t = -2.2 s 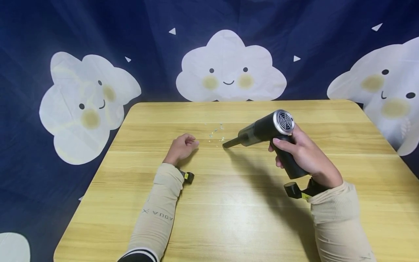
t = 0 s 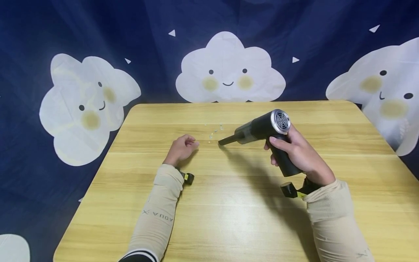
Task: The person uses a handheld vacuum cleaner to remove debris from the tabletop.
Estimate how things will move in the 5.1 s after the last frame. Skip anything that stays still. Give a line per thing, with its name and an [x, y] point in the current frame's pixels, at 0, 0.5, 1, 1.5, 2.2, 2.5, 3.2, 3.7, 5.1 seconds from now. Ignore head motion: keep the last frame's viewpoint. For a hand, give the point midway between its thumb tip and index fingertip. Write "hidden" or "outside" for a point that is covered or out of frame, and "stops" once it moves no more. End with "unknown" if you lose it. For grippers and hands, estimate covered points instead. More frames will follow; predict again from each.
black handheld vacuum cleaner: [266, 130] [266, 129] [266, 128] [266, 128] [269, 129] [269, 129] [265, 129] [261, 130] [256, 130]
right hand: [267, 130] [267, 129] [267, 128] [268, 128] [270, 130] [270, 130] [266, 130] [261, 131] [257, 131]

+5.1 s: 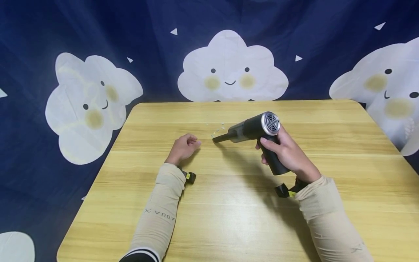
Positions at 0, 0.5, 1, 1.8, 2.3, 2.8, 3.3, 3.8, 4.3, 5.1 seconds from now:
black handheld vacuum cleaner: [258, 130] [259, 128] [260, 127] [261, 122] [267, 106] [257, 106] [254, 109] [254, 112] [250, 113] [249, 114]
right hand: [259, 130] [260, 129] [262, 128] [263, 122] [267, 108] [258, 107] [256, 110] [254, 113] [250, 115] [249, 116]

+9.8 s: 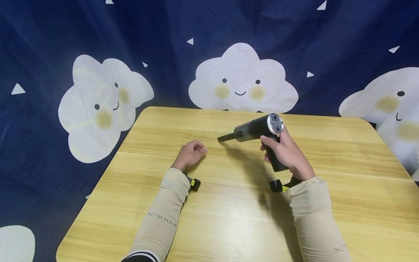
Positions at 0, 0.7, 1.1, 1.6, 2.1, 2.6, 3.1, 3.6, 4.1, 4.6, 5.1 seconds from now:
black handheld vacuum cleaner: [263, 129] [265, 127] [266, 127] [267, 127] [268, 127] [268, 126] [269, 126] [270, 128] [270, 129] [277, 125] [297, 119]
right hand: [262, 131] [264, 128] [265, 128] [268, 128] [268, 127] [268, 127] [270, 128] [270, 129] [271, 132] [279, 126] [288, 131]

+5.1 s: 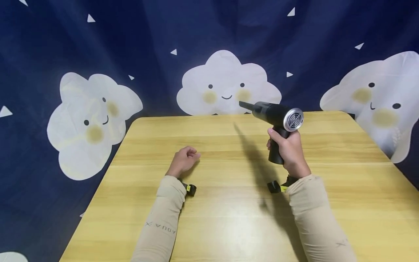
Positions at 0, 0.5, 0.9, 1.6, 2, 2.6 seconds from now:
black handheld vacuum cleaner: [278, 117] [277, 126] [279, 123] [270, 145] [269, 152] hidden
right hand: [270, 129] [271, 139] [276, 135] [280, 156] [278, 162] unknown

